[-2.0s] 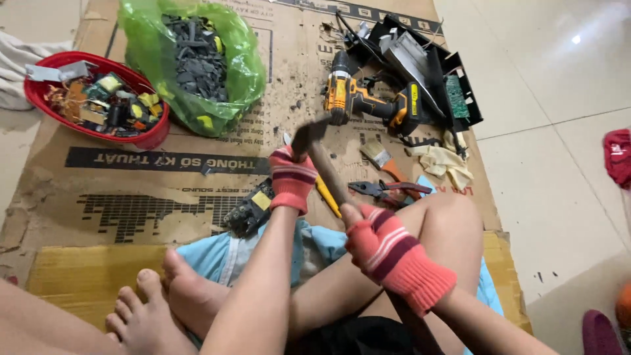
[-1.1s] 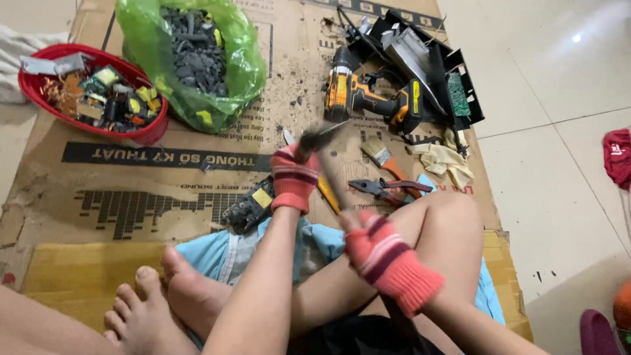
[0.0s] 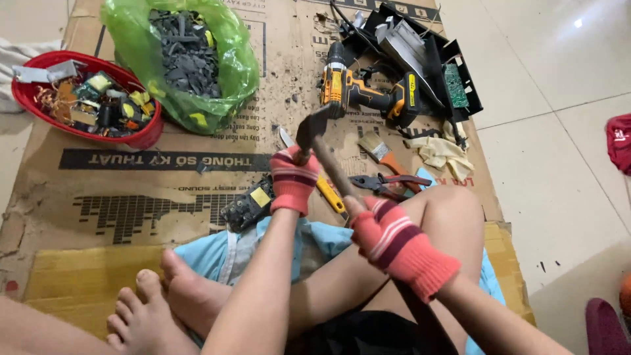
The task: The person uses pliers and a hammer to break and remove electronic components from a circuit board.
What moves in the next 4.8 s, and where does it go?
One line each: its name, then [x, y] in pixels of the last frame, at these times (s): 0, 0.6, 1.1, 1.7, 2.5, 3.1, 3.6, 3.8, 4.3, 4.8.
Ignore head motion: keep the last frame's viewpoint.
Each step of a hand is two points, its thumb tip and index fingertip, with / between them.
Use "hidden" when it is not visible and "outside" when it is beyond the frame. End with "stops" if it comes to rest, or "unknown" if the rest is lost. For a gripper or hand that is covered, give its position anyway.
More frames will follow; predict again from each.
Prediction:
wooden-handled hammer: [353, 202] [348, 127] [359, 144] stops
amber-handled screwdriver: [300, 158] [298, 162] [291, 148] [286, 176] [297, 196] [293, 170] [288, 177] [292, 185] [300, 186] [324, 173]
left hand: [313, 151]/[314, 159] [309, 160]/[310, 161] [308, 159]/[293, 162] [240, 170]/[214, 151] [242, 178]/[215, 153] [236, 173]/[207, 150] [238, 172]/[206, 147] [239, 172]/[208, 147] [244, 171]/[210, 145] [282, 112]/[277, 93]
right hand: [355, 201]/[349, 219] [341, 143]/[355, 134] [297, 167]/[316, 167] [295, 171]/[298, 180] [298, 200]/[299, 200] [298, 176]/[303, 174] [286, 186]/[301, 183] [290, 193]/[300, 193] [299, 191]/[303, 194] [326, 184]/[330, 178]

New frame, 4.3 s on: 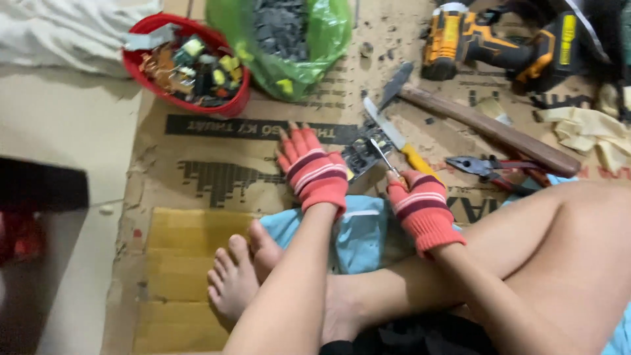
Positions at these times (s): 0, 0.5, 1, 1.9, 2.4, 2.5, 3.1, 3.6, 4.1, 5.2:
amber-handled screwdriver: [393, 171] [429, 152] [435, 155] [490, 132] [476, 168] stops
yellow-handled knife: [402, 144] [402, 144] [402, 144] [402, 144] [395, 152] [393, 157] [397, 163] [442, 204] [414, 181] [392, 188]
small black and yellow transformer: [366, 50] [366, 50] [401, 55] [376, 121] [353, 181] [362, 176] [374, 176] [384, 175] [390, 175] [391, 174]
left hand: [336, 153]/[306, 125] [381, 89]/[377, 67] [397, 66]/[394, 53] [340, 144]/[328, 138] [350, 180]/[351, 171] [356, 171]/[360, 159] [371, 162]/[375, 164] [374, 170]/[374, 168] [378, 154]/[380, 156] [381, 175]/[370, 161]
right hand: [391, 177]/[395, 179] [424, 172]/[429, 164] [423, 178]/[427, 167] [469, 143]/[482, 123] [409, 162]/[425, 144] [402, 169]/[417, 152] [405, 187]/[406, 177] [453, 207]/[425, 202] [437, 215]/[413, 216] [404, 214]/[404, 172]

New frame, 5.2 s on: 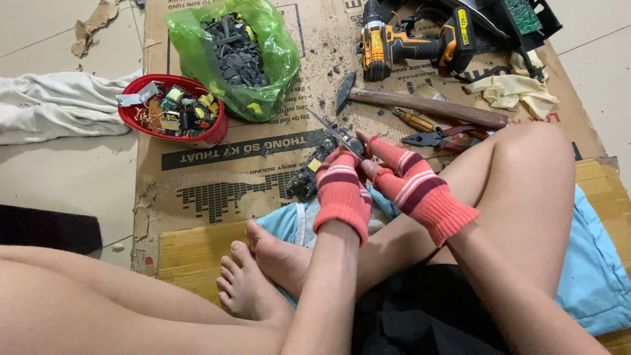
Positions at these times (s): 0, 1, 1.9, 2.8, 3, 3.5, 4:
yellow-handled knife: [357, 156] [355, 152] [407, 134] [359, 157] [358, 157] [358, 150] [366, 142]
left hand: [348, 150]/[339, 145] [355, 149]/[355, 140] [354, 144]/[350, 141] [346, 153]/[342, 149] [348, 152]/[343, 146] [352, 155]/[348, 144] [370, 154]/[362, 140]
right hand: [363, 164]/[357, 136] [360, 161]/[358, 147] [397, 132]/[409, 110] [363, 166]/[359, 143] [360, 165]/[358, 144] [360, 161]/[360, 141] [357, 151]/[360, 142]

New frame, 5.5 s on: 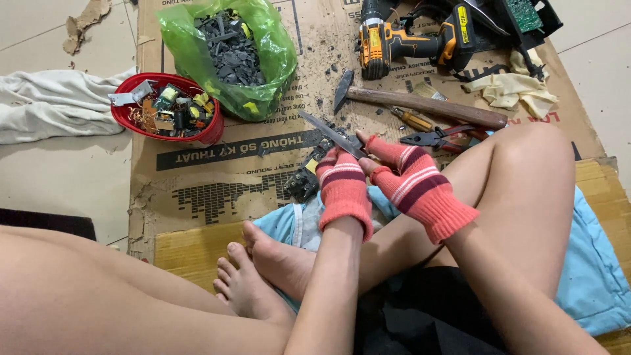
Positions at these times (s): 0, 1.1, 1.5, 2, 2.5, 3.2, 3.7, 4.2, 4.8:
yellow-handled knife: [361, 155] [378, 133] [372, 150] [373, 147] [368, 146] [373, 138] [404, 118] [374, 145] [369, 139]
small black and yellow transformer: [355, 144] [364, 137] [359, 137] [365, 136] [365, 136] [371, 135] [376, 134] [369, 135] [367, 131]
left hand: [342, 144]/[340, 143] [346, 130]/[368, 143] [341, 128]/[356, 137] [355, 131]/[358, 134] [355, 129]/[355, 133] [370, 134]/[370, 125] [364, 126]/[373, 130] [361, 121]/[370, 134] [353, 127]/[362, 133]
right hand: [363, 164]/[360, 139] [382, 143]/[379, 134] [375, 155]/[368, 131] [375, 153]/[369, 127] [372, 151]/[366, 134] [376, 149]/[378, 127] [400, 128]/[403, 114] [383, 152]/[364, 127] [373, 150]/[370, 130]

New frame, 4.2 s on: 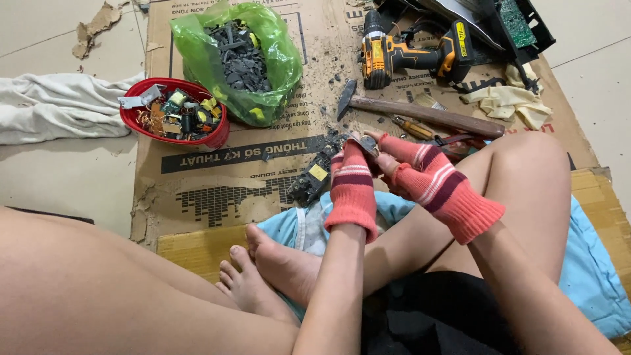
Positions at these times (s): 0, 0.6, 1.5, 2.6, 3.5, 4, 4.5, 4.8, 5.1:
yellow-handled knife: [373, 154] [367, 148] [375, 139] [373, 144] [381, 135] [372, 135] [367, 132] [363, 124] [369, 128]
left hand: [360, 130]/[369, 143] [352, 136]/[361, 141] [378, 147]/[371, 137] [375, 137]/[371, 138] [377, 135]/[369, 131] [372, 131]/[363, 126] [367, 135]/[357, 126] [367, 134]/[356, 125] [372, 132]/[362, 133]
right hand: [382, 161]/[364, 136] [372, 158]/[369, 139] [384, 151]/[370, 137] [386, 152]/[373, 145] [386, 140]/[375, 141] [375, 142]/[378, 130] [358, 137]/[366, 133] [355, 135]/[364, 129] [374, 144]/[376, 134]

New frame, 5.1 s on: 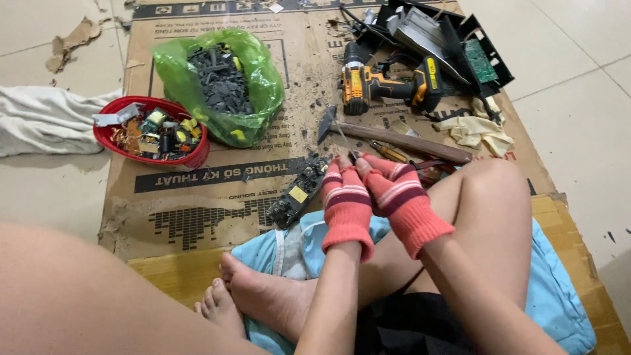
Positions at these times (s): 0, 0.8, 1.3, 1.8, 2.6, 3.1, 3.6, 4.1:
yellow-handled knife: [352, 154] [353, 161] [378, 147] [362, 142] [330, 169] [333, 154] [336, 170] [336, 167]
small black and yellow transformer: [349, 158] [350, 164] [340, 171] [354, 146] [333, 153] [330, 158] [335, 152] [339, 155]
left hand: [355, 158]/[345, 157] [352, 162]/[344, 162] [347, 170]/[343, 165] [356, 148]/[356, 131] [321, 156]/[323, 157] [327, 154]/[330, 156] [328, 160]/[327, 157] [328, 155]/[323, 154]
right hand: [357, 169]/[359, 159] [360, 170]/[361, 164] [387, 150]/[386, 144] [373, 149]/[367, 127] [333, 180]/[328, 141] [340, 164]/[327, 162] [337, 176]/[329, 144] [339, 177]/[336, 149]

